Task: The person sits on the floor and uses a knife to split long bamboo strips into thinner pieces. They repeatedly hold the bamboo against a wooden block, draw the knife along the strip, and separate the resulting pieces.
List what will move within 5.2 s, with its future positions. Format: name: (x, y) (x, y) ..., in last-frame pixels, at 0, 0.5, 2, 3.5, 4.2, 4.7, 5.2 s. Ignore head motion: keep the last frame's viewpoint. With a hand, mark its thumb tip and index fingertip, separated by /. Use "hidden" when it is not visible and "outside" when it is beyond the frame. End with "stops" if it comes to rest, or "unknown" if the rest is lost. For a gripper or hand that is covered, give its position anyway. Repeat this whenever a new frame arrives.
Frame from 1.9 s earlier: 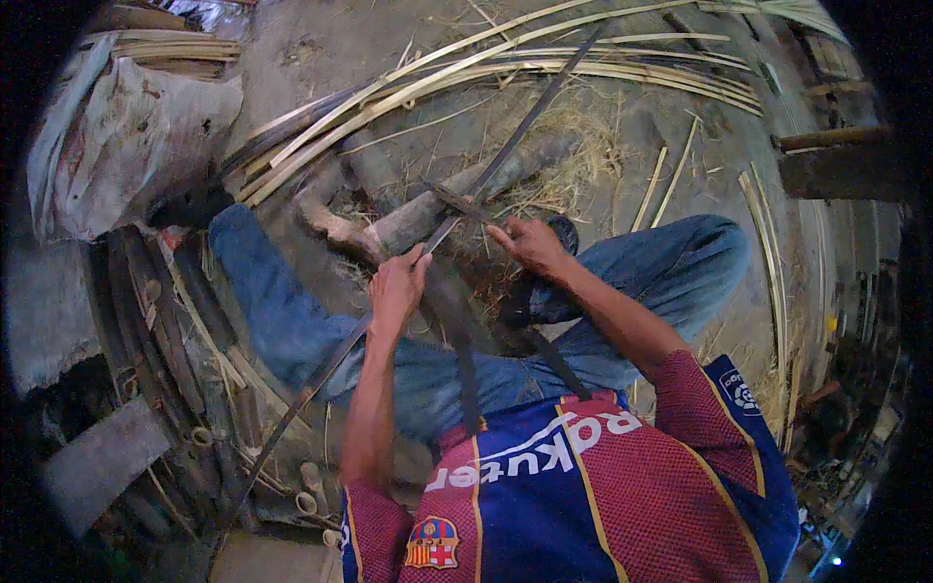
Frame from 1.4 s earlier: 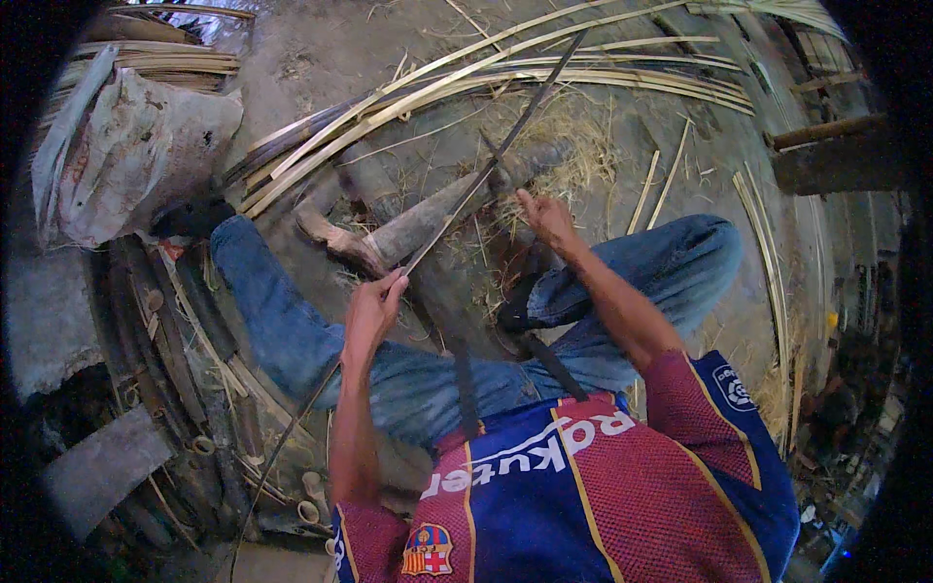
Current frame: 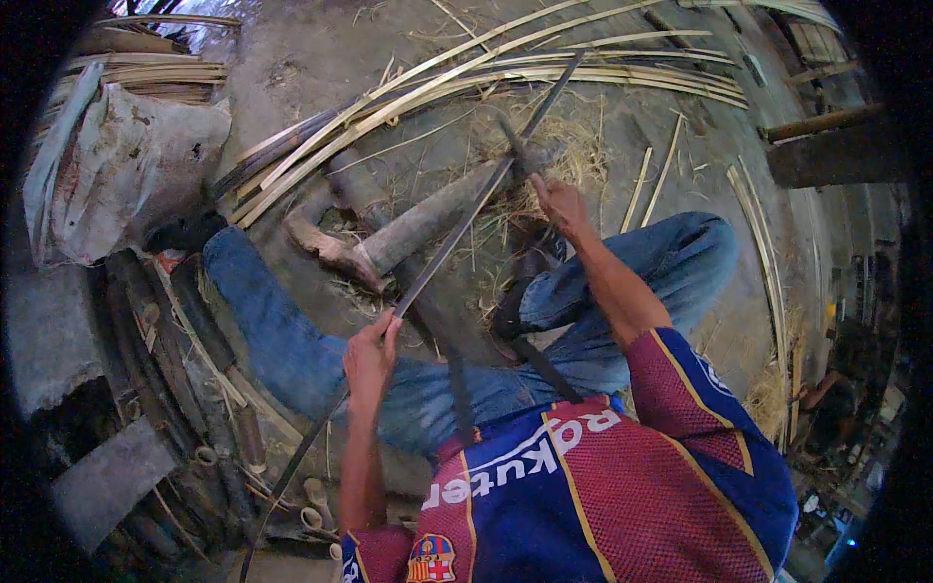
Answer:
knife with wooden handle: (523, 157) (589, 133) (510, 170) (484, 188) (495, 207) (532, 163) (451, 239)
long bamboo strip with dark back: (408, 299) (402, 278) (412, 288) (340, 323) (346, 334) (340, 336) (335, 339)
left hand: (394, 324)/(389, 313) (383, 302)/(386, 317) (395, 311)/(390, 310) (404, 247)/(393, 261) (384, 286)/(372, 310) (390, 297)/(379, 288) (377, 288)/(373, 281)
right hand: (528, 186)/(542, 198) (589, 139)/(580, 163) (519, 189)/(536, 207) (499, 211)/(520, 231) (524, 210)/(549, 225) (533, 185)/(546, 208) (472, 253)/(492, 267)

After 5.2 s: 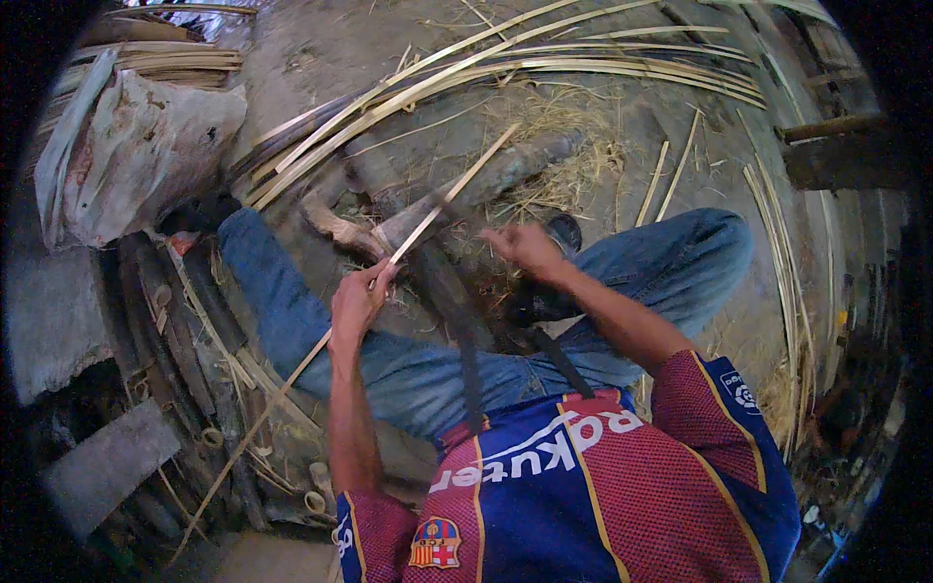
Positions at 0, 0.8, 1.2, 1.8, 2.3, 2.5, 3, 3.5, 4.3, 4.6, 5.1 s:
knife with wooden handle: (466, 222) (471, 212) (525, 169) (544, 144) (502, 168) (521, 144) (450, 260) (478, 225) (561, 154) (572, 143) (402, 288)
long bamboo strip with dark back: (347, 318) (346, 322) (342, 329) (381, 274) (358, 303) (391, 267) (376, 290) (374, 293) (365, 304) (363, 308) (361, 312)
left hand: (391, 268)/(387, 262) (390, 290)/(378, 301) (386, 290)/(374, 304) (402, 262)/(386, 245) (372, 305)/(355, 282) (402, 271)/(390, 253) (409, 254)/(401, 253) (408, 257)/(403, 256) (373, 292)/(364, 307) (384, 298)/(372, 317) (395, 284)/(377, 290)
right hand: (487, 237)/(507, 252) (491, 224)/(511, 237) (544, 186)/(555, 205) (546, 165)/(556, 189) (520, 189)/(537, 205) (528, 176)/(539, 194) (470, 269)/(495, 272) (490, 239)/(510, 242) (562, 174)/(586, 192) (577, 163)/(594, 187) (439, 299)/(466, 302)

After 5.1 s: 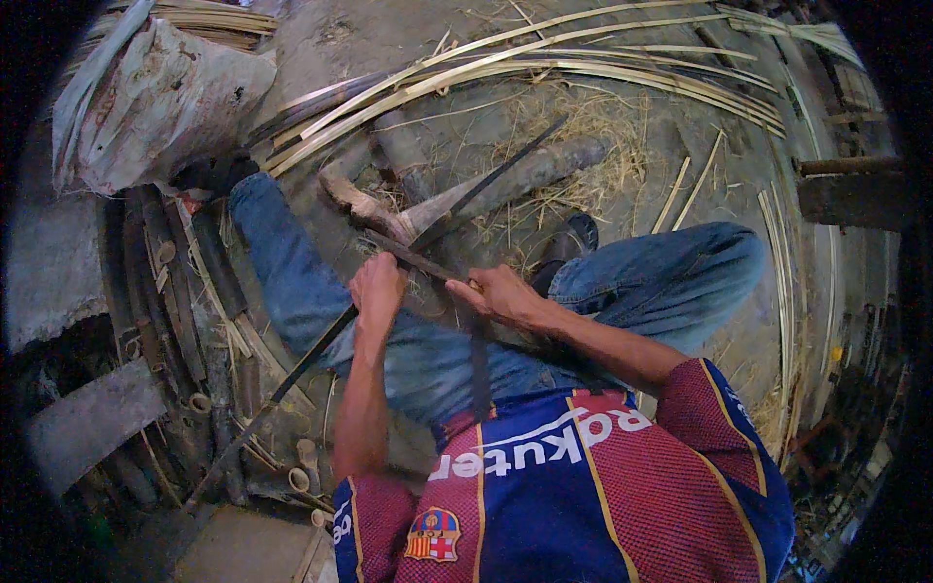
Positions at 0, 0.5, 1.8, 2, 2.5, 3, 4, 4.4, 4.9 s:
knife with wooden handle: (423, 264) (474, 234) (550, 167) (522, 188) (574, 150) (592, 139) (606, 177) stops
long bamboo strip with dark back: (372, 289) (376, 290) (398, 273) (397, 273) (396, 269) (399, 262) (392, 277) (353, 230) (535, 197)
left hand: (409, 263)/(390, 267) (416, 256)/(394, 266) (401, 278)/(381, 296) (401, 277)/(379, 298) (406, 272)/(383, 288) (414, 268)/(394, 277) (407, 280)/(393, 270) (330, 309)/(225, 248) (296, 360)/(256, 344)
right hand: (455, 281)/(480, 289) (499, 248)/(522, 262) (567, 174)/(589, 194) (548, 188)/(572, 203) (582, 158)/(606, 178) (596, 156)/(606, 174) (454, 242)/(451, 224) (565, 129)/(575, 117) (660, 89)/(676, 118)

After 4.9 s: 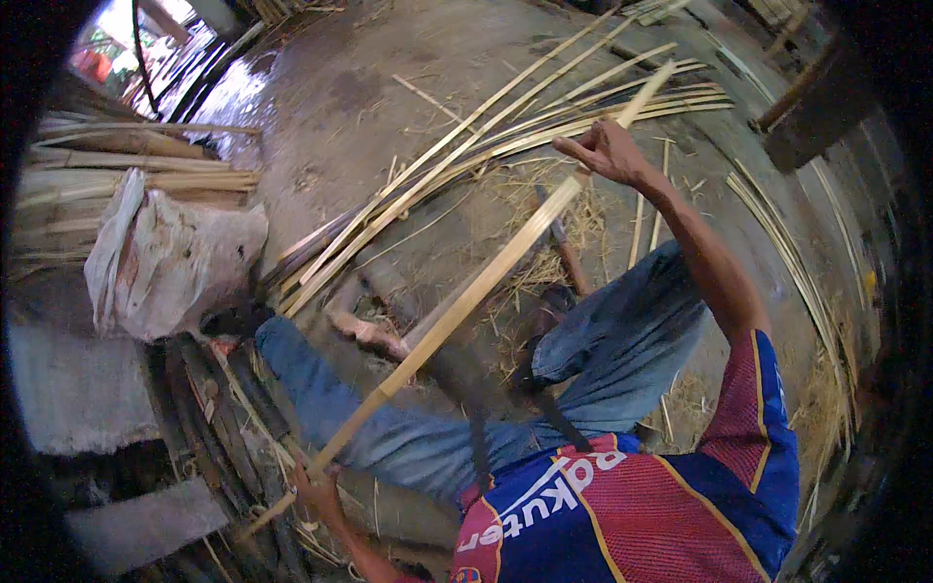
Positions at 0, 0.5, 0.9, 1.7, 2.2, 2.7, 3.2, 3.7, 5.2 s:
long bamboo strip with dark back: (466, 302) (478, 257) (513, 269) (504, 212) (514, 154) (484, 135) (441, 144) stops
left hand: (335, 467)/(300, 458) (444, 319)/(400, 290) (448, 400)/(392, 355) (343, 451)/(320, 449) (425, 265)/(416, 280) (400, 243)/(384, 243) (388, 278)/(364, 268) (432, 340)/(413, 328) (376, 303)/(374, 302)
right hand: (558, 148)/(589, 164) (492, 290)/(476, 283) (474, 302)/(465, 305) (573, 93)/(555, 102) (497, 279)/(495, 283) (482, 295)/(485, 295) (474, 324)/(479, 321) (488, 283)/(491, 278) (546, 256)/(562, 261)

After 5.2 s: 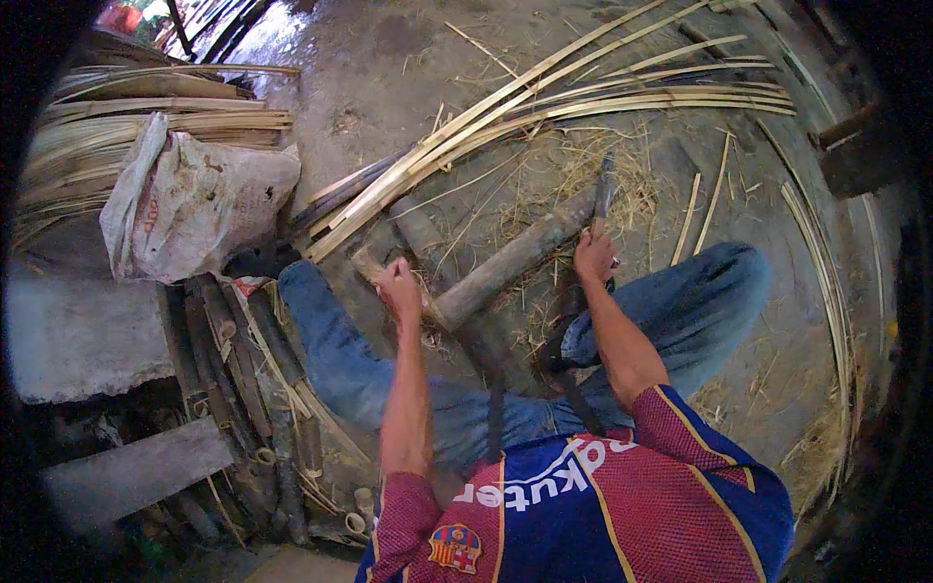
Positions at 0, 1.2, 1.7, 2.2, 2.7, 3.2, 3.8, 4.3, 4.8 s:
long bamboo strip with dark back: (466, 134) (464, 135) (468, 140) (486, 141) (497, 139) (508, 160) (503, 169) (505, 164) (530, 153)
left hand: (403, 263)/(401, 262) (368, 217)/(357, 204) (382, 224)/(370, 215) (415, 243)/(414, 264) (422, 248)/(422, 274) (419, 258)/(408, 267) (426, 262)/(412, 272) (434, 249)/(427, 252) (447, 248)/(445, 252)

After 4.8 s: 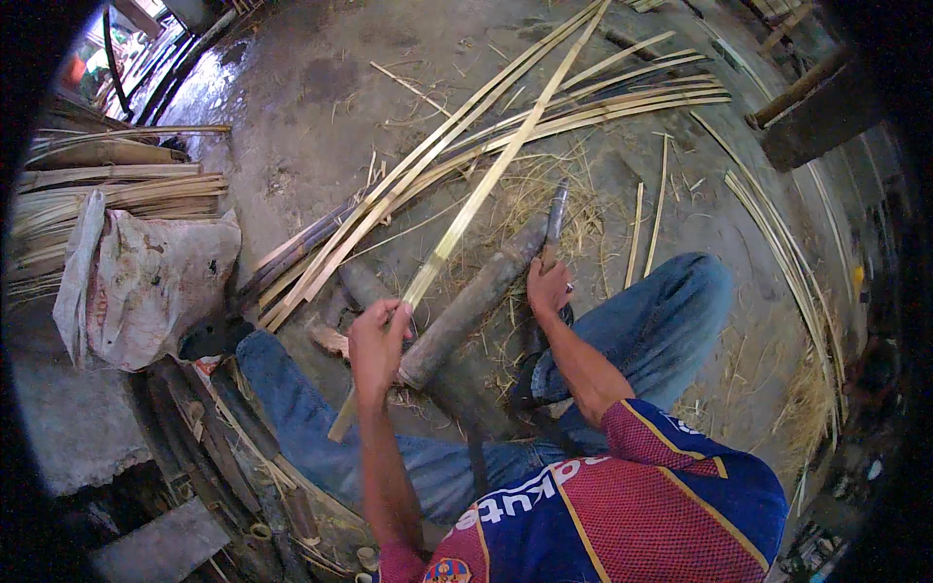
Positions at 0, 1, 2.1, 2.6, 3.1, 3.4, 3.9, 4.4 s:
long bamboo strip with dark back: (478, 197) (499, 265) (494, 221) (471, 191) (482, 190) (483, 193) (492, 189) (545, 216)
pair of pale bamboo strips: (434, 146) (434, 146) (434, 146) (434, 146) (417, 161) (414, 166) (449, 168) (502, 210)
left hand: (406, 308)/(404, 310) (437, 386)/(439, 387) (384, 445)/(370, 449) (402, 315)/(392, 310) (320, 265)/(308, 261) (328, 266)/(320, 270) (374, 298)/(366, 312) (405, 399)/(405, 412)
right hand: (540, 261)/(556, 265) (497, 254)/(494, 261) (492, 226)/(489, 224) (462, 254)/(456, 260) (429, 274)/(425, 279) (429, 280)/(426, 285) (445, 278)/(443, 284) (498, 298)/(491, 302)

